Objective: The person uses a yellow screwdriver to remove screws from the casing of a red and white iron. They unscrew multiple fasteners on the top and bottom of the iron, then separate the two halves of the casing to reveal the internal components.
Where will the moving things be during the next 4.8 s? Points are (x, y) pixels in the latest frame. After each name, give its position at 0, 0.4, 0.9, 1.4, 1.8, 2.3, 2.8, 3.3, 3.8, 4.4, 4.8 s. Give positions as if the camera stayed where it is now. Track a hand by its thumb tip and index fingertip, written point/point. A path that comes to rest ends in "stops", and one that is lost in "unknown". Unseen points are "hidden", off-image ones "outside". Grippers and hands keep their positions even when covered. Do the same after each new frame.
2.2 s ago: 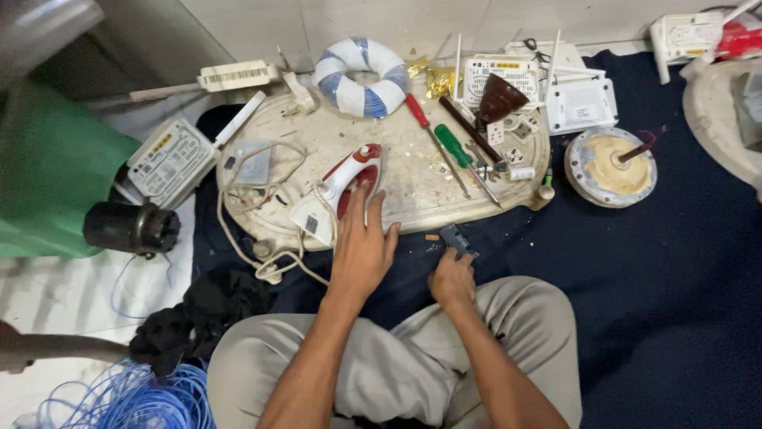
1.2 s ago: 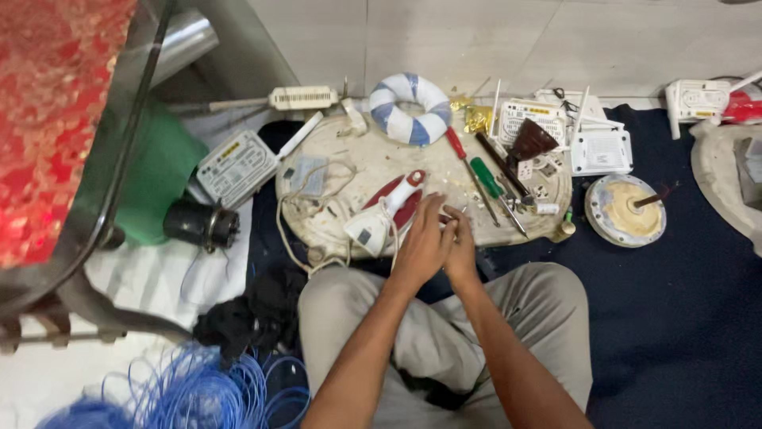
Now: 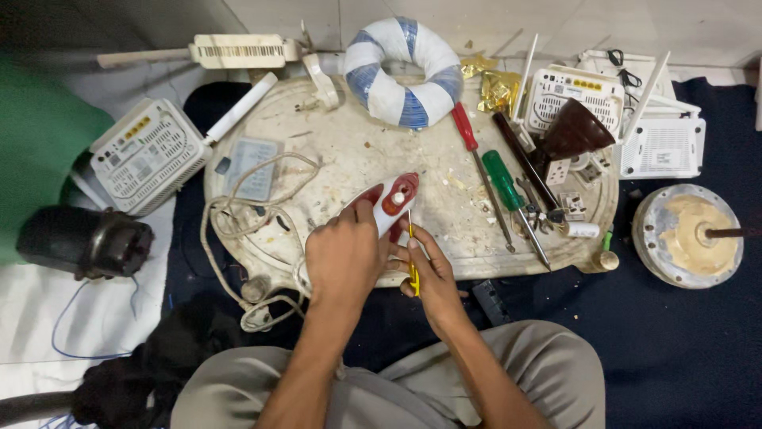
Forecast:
red and white iron: (371, 226) (385, 222) (404, 206) (397, 224) (400, 228) (389, 233) (379, 233) (377, 233) (374, 236) (358, 240) (360, 239)
yellow screwdriver: (413, 260) (423, 262) (428, 248) (420, 280) (432, 281) (437, 249) (419, 257) (423, 260) (418, 254) (414, 236) (416, 249)
left hand: (379, 232)/(362, 220) (391, 239)/(361, 219) (411, 255)/(389, 231) (416, 238)/(374, 193) (414, 250)/(375, 232) (403, 235)/(378, 242) (398, 236)/(375, 243) (401, 240)/(376, 246) (401, 240)/(380, 245) (393, 240)/(376, 242) (391, 240)/(376, 243)
right hand: (414, 246)/(403, 227) (416, 244)/(411, 219) (419, 240)/(407, 222) (397, 300)/(402, 259) (408, 306)/(411, 261) (435, 261)/(426, 238) (412, 266)/(407, 243) (418, 264)/(412, 245) (409, 254)/(420, 255) (427, 242)/(418, 255) (423, 248)/(413, 254)

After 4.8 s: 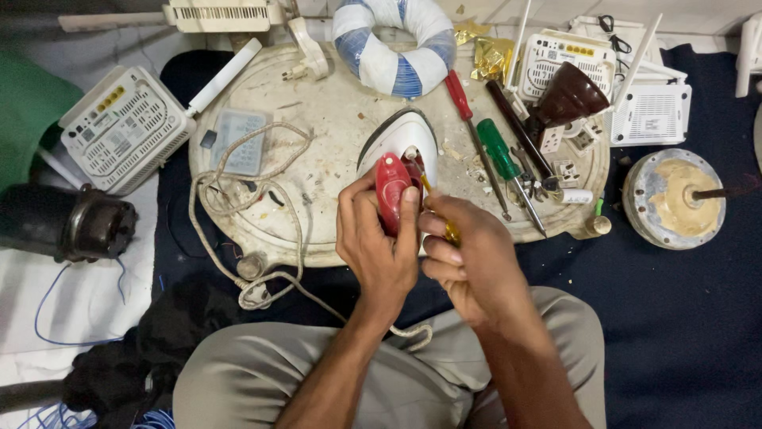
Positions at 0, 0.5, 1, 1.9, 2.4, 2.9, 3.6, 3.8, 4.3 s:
red and white iron: (396, 182) (395, 183) (394, 180) (395, 185) (400, 199) (405, 205) (407, 185) (405, 187) (404, 180)
yellow screwdriver: (435, 203) (431, 189) (435, 198) (438, 221) (433, 236) (437, 240) (451, 227) (448, 216) (415, 184)
left hand: (412, 192)/(395, 197) (411, 193)/(395, 195) (413, 190)/(394, 194) (410, 188)/(380, 197) (398, 192)/(385, 213) (401, 196)/(386, 222) (514, 301)/(456, 230) (474, 280)/(498, 256) (418, 239)/(421, 205)
right hand: (443, 200)/(432, 208) (432, 190)/(441, 203) (424, 194)/(434, 197) (432, 188)/(432, 159) (428, 192)/(442, 149) (426, 181)/(426, 136) (434, 173)/(431, 119) (431, 175)/(427, 125) (418, 187)/(439, 124)

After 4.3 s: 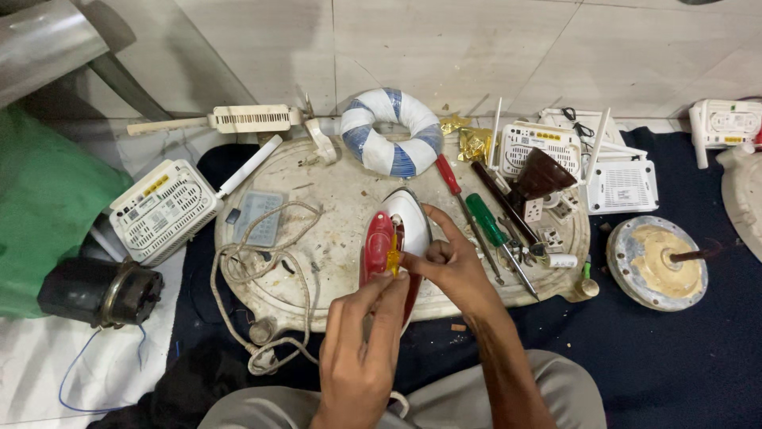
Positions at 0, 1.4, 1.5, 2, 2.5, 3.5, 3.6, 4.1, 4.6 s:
yellow screwdriver: (393, 259) (382, 257) (385, 257) (376, 266) (375, 261) (376, 258) (376, 256) (378, 261) (382, 258)
left hand: (397, 304)/(397, 276) (374, 297)/(367, 266) (377, 297)/(370, 266) (381, 281)/(365, 271) (368, 292)/(358, 265) (375, 280)/(359, 272) (369, 287)/(361, 269) (378, 270)/(368, 279) (383, 288)/(378, 274)
right hand: (404, 260)/(421, 208) (397, 248)/(409, 208) stops

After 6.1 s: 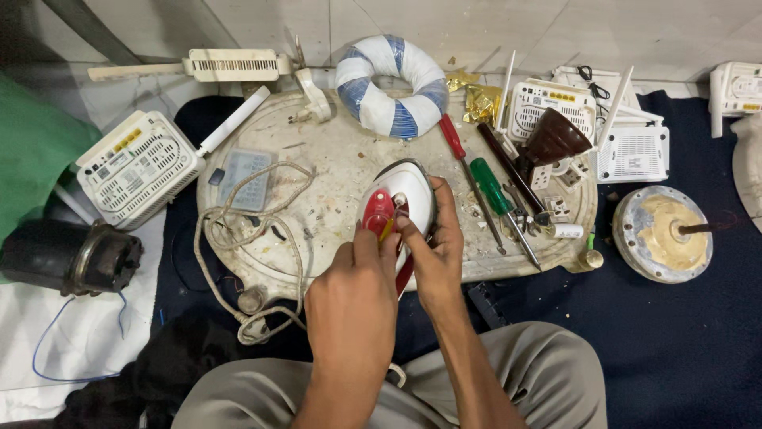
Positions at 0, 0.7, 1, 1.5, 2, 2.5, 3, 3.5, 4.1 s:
yellow screwdriver: (386, 234) (372, 230) (378, 236) (403, 216) (399, 217) (399, 234) (393, 230) (390, 226) (383, 228)
left hand: (392, 239)/(373, 255) (383, 248)/(360, 237) (383, 249)/(370, 227) (402, 249)/(401, 207) (396, 256)/(395, 214) (405, 259)/(391, 234) (397, 263)/(381, 233) (392, 260)/(381, 225) (383, 251)/(371, 230)
right hand: (398, 219)/(419, 177) (403, 217)/(426, 174) (402, 218)/(428, 178) (404, 228)/(425, 183) (402, 212)/(434, 178) (404, 217)/(430, 191) (393, 216)/(423, 194) (390, 213)/(416, 193) (387, 212)/(415, 191)

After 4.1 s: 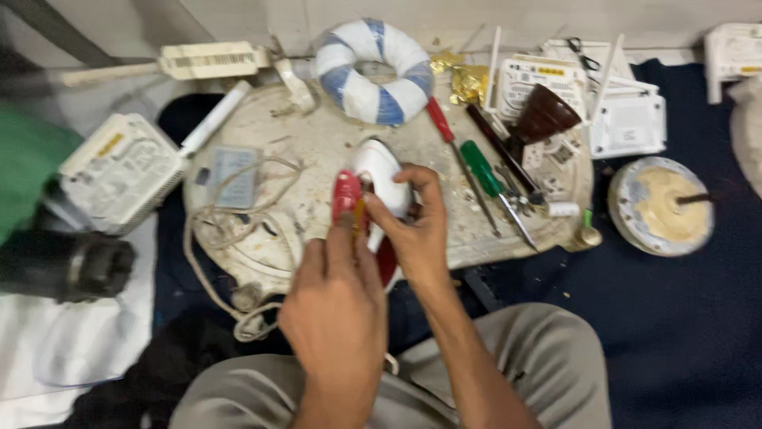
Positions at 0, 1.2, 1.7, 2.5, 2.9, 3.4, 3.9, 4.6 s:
yellow screwdriver: (358, 217) (350, 218) (347, 227) (364, 227) (362, 233) (354, 234) (362, 223) (356, 228)
left hand: (360, 240)/(347, 219) (360, 256)/(342, 231) (350, 242)/(336, 233) (359, 235)/(348, 250) (367, 241)/(347, 235) (358, 231)/(347, 240) (368, 236)/(352, 249) (363, 230)/(341, 243)
right hand: (368, 201)/(396, 179) (360, 206)/(386, 165) (363, 203)/(387, 166) (376, 206)/(400, 169) stops

